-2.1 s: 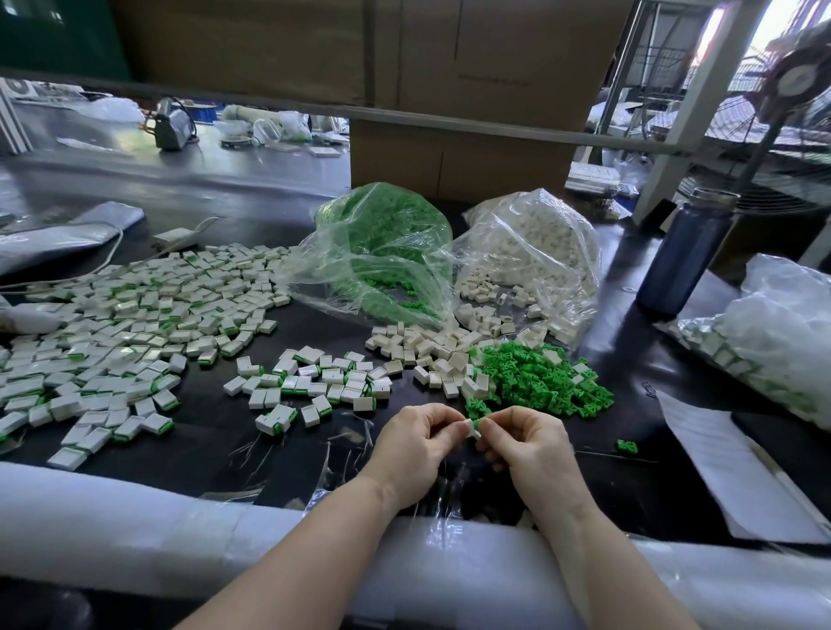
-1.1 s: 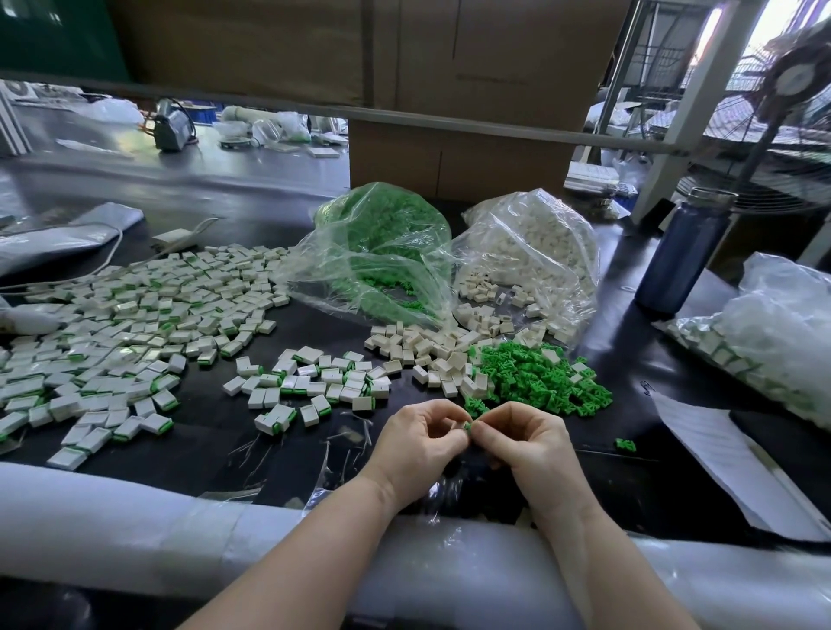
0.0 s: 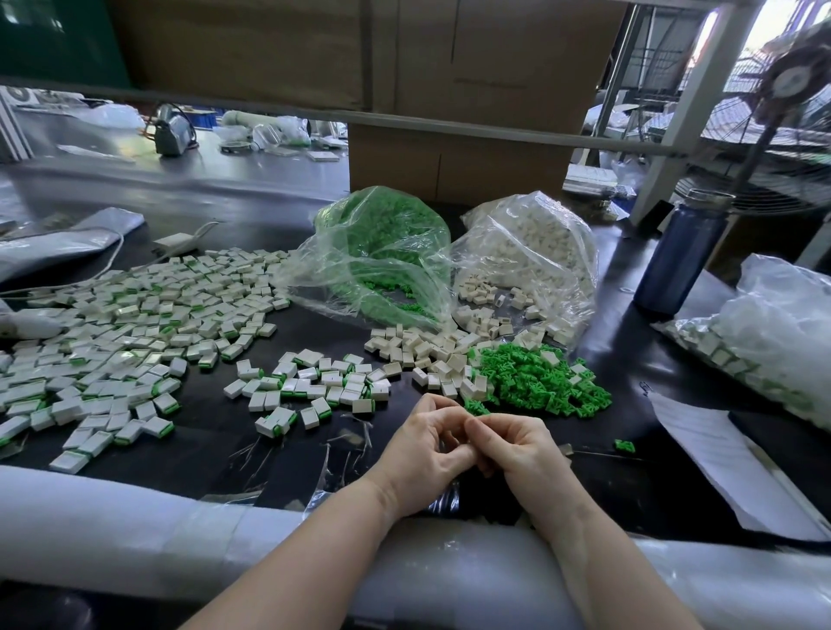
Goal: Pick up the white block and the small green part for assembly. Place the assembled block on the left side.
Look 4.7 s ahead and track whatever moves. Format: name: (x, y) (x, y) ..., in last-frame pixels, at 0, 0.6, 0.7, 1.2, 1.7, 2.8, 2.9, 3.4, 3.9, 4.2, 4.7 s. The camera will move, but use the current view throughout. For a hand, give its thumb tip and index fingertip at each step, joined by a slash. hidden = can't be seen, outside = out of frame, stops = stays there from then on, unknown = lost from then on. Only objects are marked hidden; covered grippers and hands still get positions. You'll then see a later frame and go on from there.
white plastic block: hidden hidden hidden hidden hidden hidden hidden (457, 429) (445, 415) hidden hidden
small green plastic part: hidden hidden hidden hidden hidden hidden hidden (465, 425) (451, 412) hidden hidden
left hand: (480, 442)/(487, 438) (486, 449)/(489, 444) (486, 448)/(488, 443) (479, 446)/(486, 444) (483, 443)/(487, 443) (482, 444)/(485, 443) (481, 445)/(485, 442) (479, 428)/(477, 423) (453, 417)/(463, 406) (406, 403)/(402, 373) (420, 406)/(398, 358)
right hand: (463, 422)/(450, 442) (463, 423)/(451, 442) (463, 421)/(452, 442) (463, 425)/(454, 442) (465, 423)/(453, 443) (462, 424)/(453, 442) (460, 422)/(452, 443) (466, 425)/(470, 425) (485, 410)/(486, 418) (500, 410)/(502, 418) (499, 417)/(498, 419)

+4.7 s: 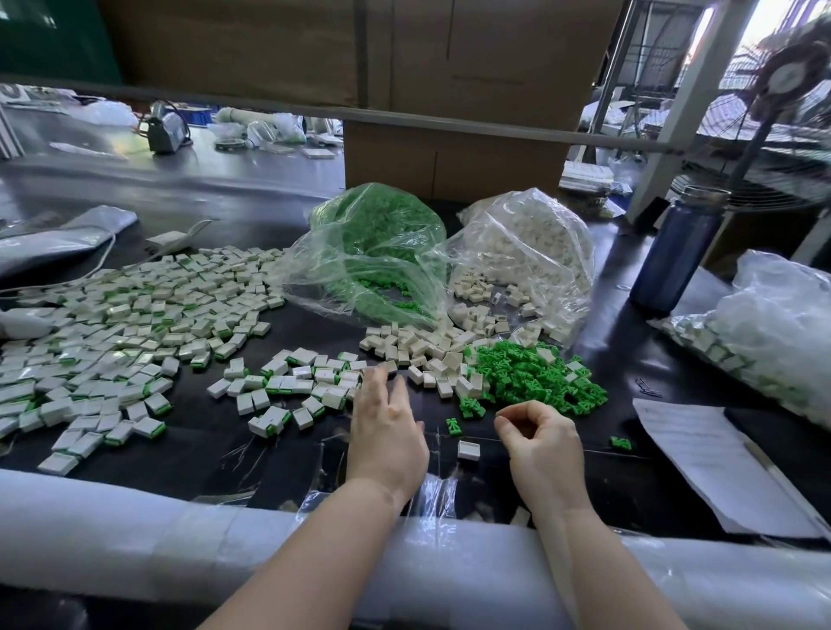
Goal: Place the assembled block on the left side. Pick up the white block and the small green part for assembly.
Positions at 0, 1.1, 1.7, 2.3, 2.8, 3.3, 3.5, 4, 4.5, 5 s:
white plastic block: hidden hidden (431, 413) (438, 417) (446, 417) (456, 428) (460, 432) (460, 445) (459, 456) (458, 436)
small green plastic part: (453, 426) (453, 426) (453, 426) (475, 418) (472, 417) (466, 423) (464, 425) (467, 441) (465, 436) (463, 431)
white plastic block: (469, 449) hidden (490, 427) (484, 433) hidden hidden hidden hidden hidden hidden
left hand: (415, 405)/(393, 356) (438, 406)/(416, 358) (444, 412)/(444, 403) (446, 417)/(449, 402) (448, 421)/(454, 411) (461, 430)/(463, 423) (462, 432)/(466, 424) (461, 440)/(473, 436) (463, 448)/(471, 445) (458, 430)/(468, 426)
right hand: (495, 415)/(494, 418) (472, 421)/(464, 413) (482, 423)/(469, 403) (477, 404)/(475, 411) (473, 419)/(471, 410) (463, 425)/(467, 422) (462, 429)/(460, 426) (464, 447)/(467, 436) (465, 458)/(471, 450) (462, 426)/(465, 449)

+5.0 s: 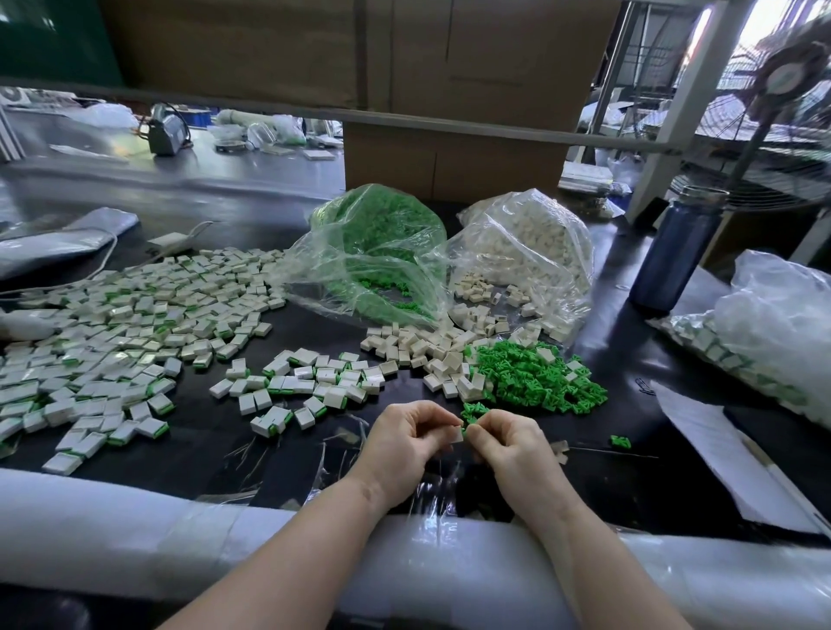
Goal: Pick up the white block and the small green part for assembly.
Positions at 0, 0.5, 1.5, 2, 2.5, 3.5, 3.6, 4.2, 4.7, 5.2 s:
left hand: (458, 429)/(468, 425) (466, 435)/(471, 427) (460, 431)/(467, 433) (468, 430)/(474, 425) (465, 431)/(473, 424) (478, 439)/(481, 436) stops
right hand: (462, 426)/(465, 448) (463, 424)/(462, 441) (464, 431)/(465, 442) (464, 427)/(465, 433) (466, 413)/(458, 415) (458, 425)/(440, 441) stops

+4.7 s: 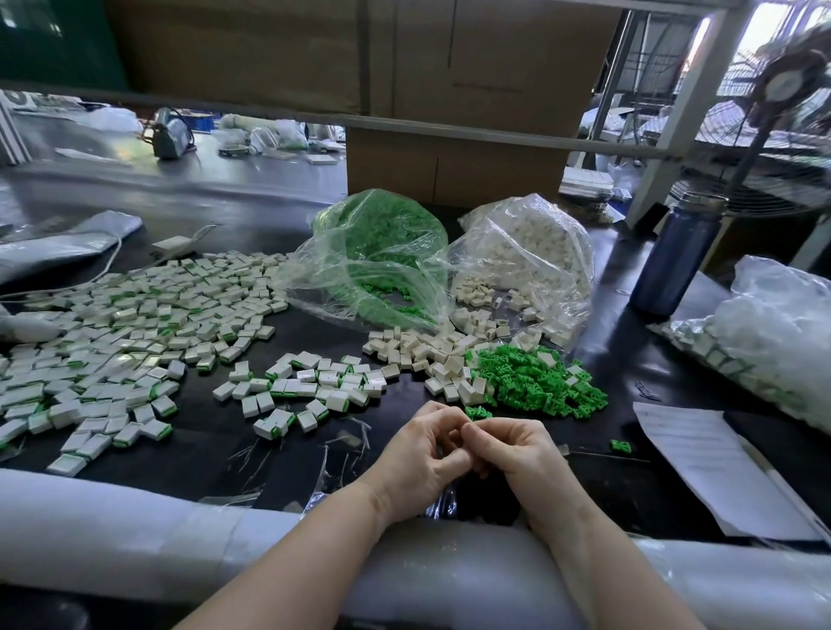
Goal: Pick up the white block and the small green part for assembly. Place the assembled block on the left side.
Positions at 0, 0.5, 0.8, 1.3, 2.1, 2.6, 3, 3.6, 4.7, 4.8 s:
white plastic block: hidden hidden hidden (458, 427) (437, 413) (375, 388) (375, 394) (375, 403) stops
small green plastic part: hidden hidden hidden (463, 427) (442, 411) hidden hidden hidden (382, 408) (382, 408)
white plastic block: hidden hidden hidden hidden (487, 428) (487, 428) (473, 426) (452, 424) (445, 427) (445, 428)
small green plastic part: hidden hidden hidden hidden (478, 413) (478, 413) (478, 413) hidden (480, 439) (482, 438)
left hand: (472, 448)/(481, 444) (476, 446)/(482, 443) (474, 451)/(484, 444) (466, 427)/(467, 423) (440, 414)/(448, 402) (413, 409)/(385, 379) (427, 413)/(406, 375) (435, 416)/(429, 381) (438, 421)/(448, 415) (438, 421)/(448, 414)
right hand: (461, 431)/(447, 445) (461, 432)/(446, 445) (462, 436)/(451, 447) (467, 424)/(466, 425) (491, 411)/(489, 414) (491, 421)/(491, 402) (463, 417)/(473, 368) (462, 425)/(449, 416) (457, 432)/(457, 420) (459, 431)/(456, 421)

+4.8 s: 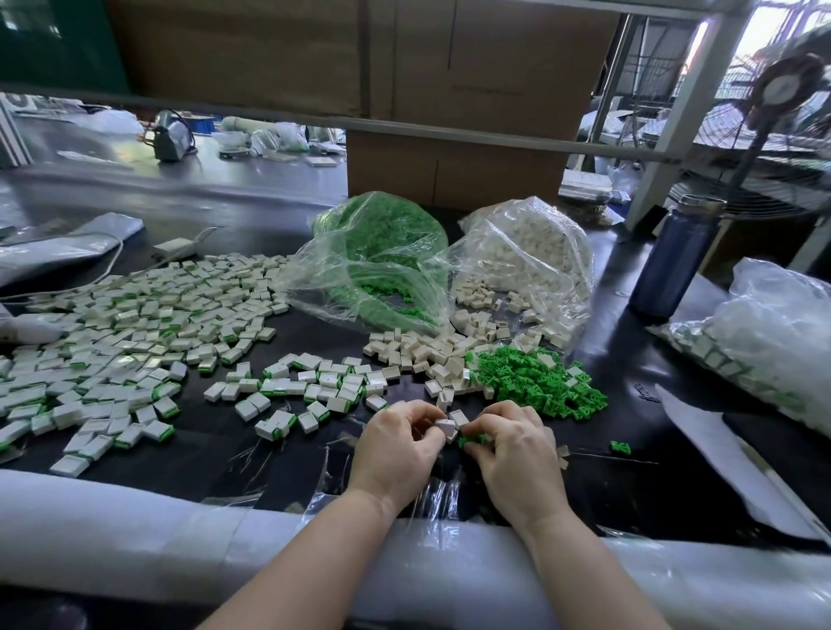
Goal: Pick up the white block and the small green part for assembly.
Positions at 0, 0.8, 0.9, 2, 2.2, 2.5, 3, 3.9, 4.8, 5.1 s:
white plastic block: (445, 429) (446, 420) (446, 420) (459, 436) (461, 444) (462, 454) (464, 457) (463, 436) (462, 447) (463, 452)
small green plastic part: (482, 439) (475, 422) (475, 419) (472, 428) (469, 432) (469, 439) (469, 449) (474, 434) (466, 447) (467, 441)
left hand: (439, 422)/(448, 415) (448, 415)/(454, 413) (447, 414)/(454, 413) (462, 432)/(471, 426) (460, 436)/(474, 434) (463, 447)/(475, 444) (464, 451)/(472, 448) (467, 435)/(473, 429) (461, 440)/(466, 439) (464, 442)/(468, 448)
right hand: (459, 432)/(457, 422) (476, 421)/(473, 414) (475, 423)/(476, 416) (463, 435)/(465, 427) (463, 446)/(469, 435) (465, 455)/(470, 448) (466, 461)/(473, 452) (473, 427)/(471, 433) (462, 441)/(465, 454) (463, 444)/(466, 456)

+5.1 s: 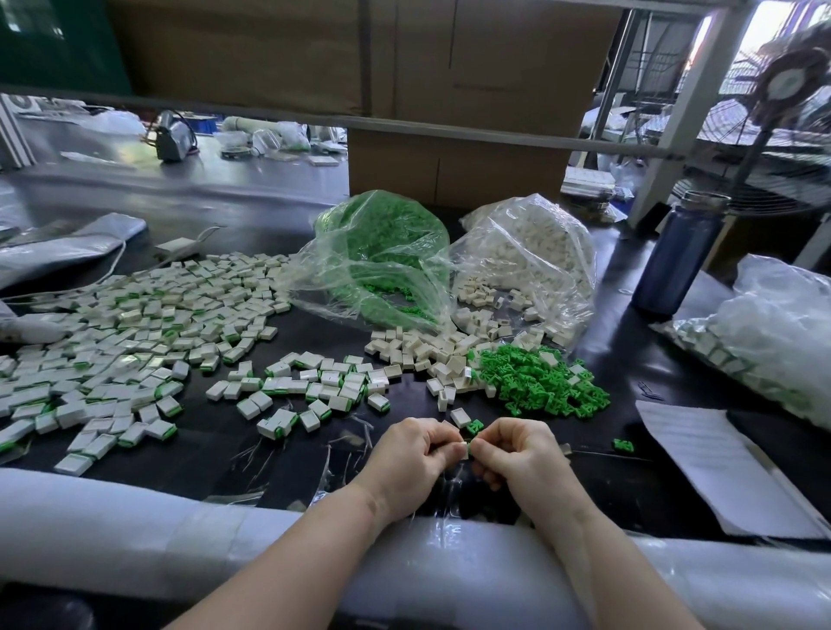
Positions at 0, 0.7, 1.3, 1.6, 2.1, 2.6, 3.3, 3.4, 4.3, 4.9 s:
right hand: (465, 443)/(468, 455) (472, 430)/(469, 431) (467, 439)/(467, 451) (466, 441)/(468, 454) (460, 443)/(466, 457) (459, 441)/(467, 448) (461, 430)/(441, 445) (461, 434)/(442, 448) stops

